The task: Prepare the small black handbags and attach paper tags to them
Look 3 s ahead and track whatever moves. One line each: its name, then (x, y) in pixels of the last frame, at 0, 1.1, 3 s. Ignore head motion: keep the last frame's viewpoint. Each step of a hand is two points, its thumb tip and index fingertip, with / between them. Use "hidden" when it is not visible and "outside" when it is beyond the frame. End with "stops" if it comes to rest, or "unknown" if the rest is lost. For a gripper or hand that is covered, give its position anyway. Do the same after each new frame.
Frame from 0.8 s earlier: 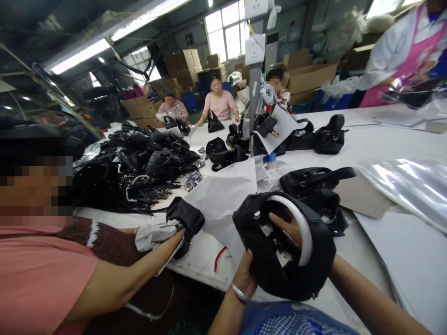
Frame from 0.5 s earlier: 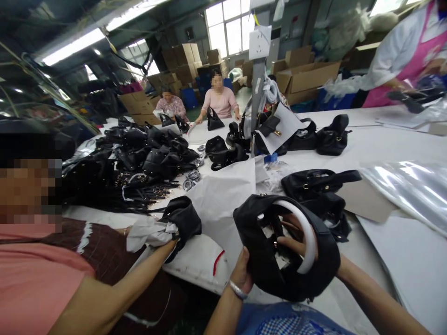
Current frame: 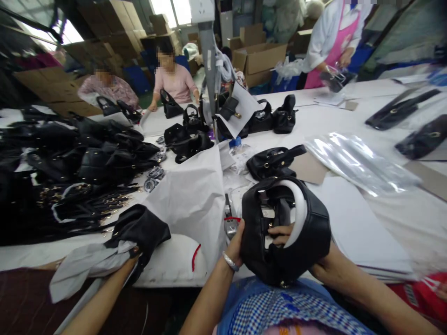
small black handbag with white-wrapped handle: (283, 233) (320, 237) (358, 264)
left hand: (244, 220)/(264, 225) (313, 232)/(318, 229) (353, 257)/(359, 264)

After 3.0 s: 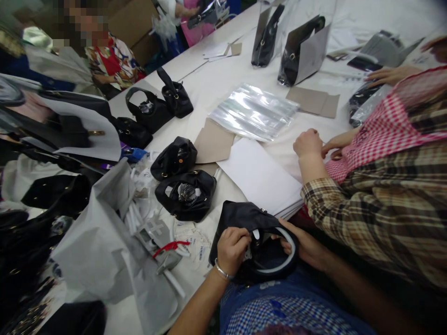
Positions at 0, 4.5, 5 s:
left hand: (246, 237)/(252, 239) (231, 248)/(237, 240) unknown

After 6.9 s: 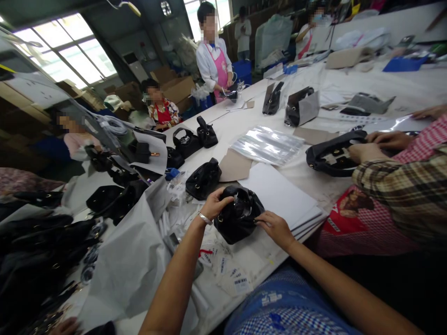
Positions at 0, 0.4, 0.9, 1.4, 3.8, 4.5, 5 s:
small black handbag: (238, 214) (245, 226) (245, 226) (241, 221) (243, 228) stops
thin white tag string: hidden hidden hidden hidden hidden (224, 253) (238, 247)
left hand: (234, 197)/(234, 194) (237, 213)/(237, 209) (233, 234)/(222, 216) (228, 236)/(220, 221) (230, 247)/(230, 245) (213, 258)/(215, 259) (241, 279)/(244, 282)
right hand: (258, 222)/(255, 221) (258, 225)/(259, 230) (258, 229)/(257, 231) (252, 228)/(251, 226) (227, 280)/(219, 264) (234, 250)/(236, 256) (250, 250)/(250, 249)

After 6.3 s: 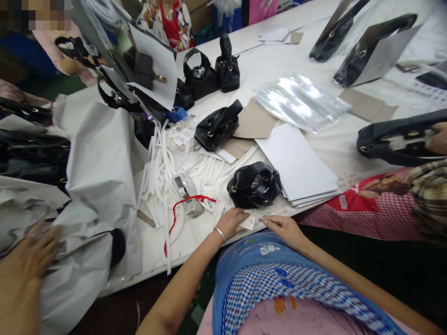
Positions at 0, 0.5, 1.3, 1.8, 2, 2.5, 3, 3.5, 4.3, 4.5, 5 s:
white paper barcode tag: (248, 222) (253, 223) (261, 227) (263, 230) (264, 224) (249, 204) (233, 214) (229, 214) (230, 216) (235, 217) (248, 221)
thin white tag string: (260, 219) (262, 226) (270, 217) hidden hidden hidden (245, 200) (238, 191) (236, 196) (238, 199) (240, 201)
left hand: (248, 229)/(250, 215) (250, 220)/(253, 211) (258, 224)/(258, 210) (255, 219)/(258, 210) unknown
right hand: (264, 221)/(260, 220) (267, 230)/(260, 225) (270, 221)/(268, 218) (268, 220)/(267, 222) (265, 218)/(265, 220) (266, 219)/(260, 202) (255, 204)/(252, 205) (242, 193)/(240, 194) (245, 205)/(242, 199) (248, 210)/(245, 208) (251, 207)/(247, 208)

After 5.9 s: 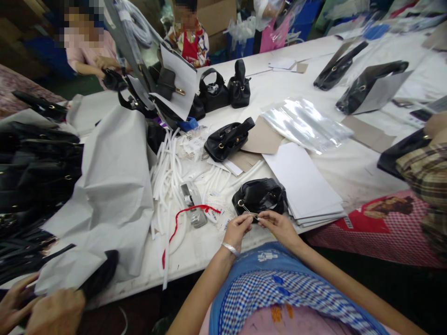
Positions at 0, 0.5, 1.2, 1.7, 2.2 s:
left hand: (253, 218)/(253, 215) (255, 217)/(254, 215) (254, 216)/(251, 214) (258, 219)/(249, 203) (265, 216)/(261, 212)

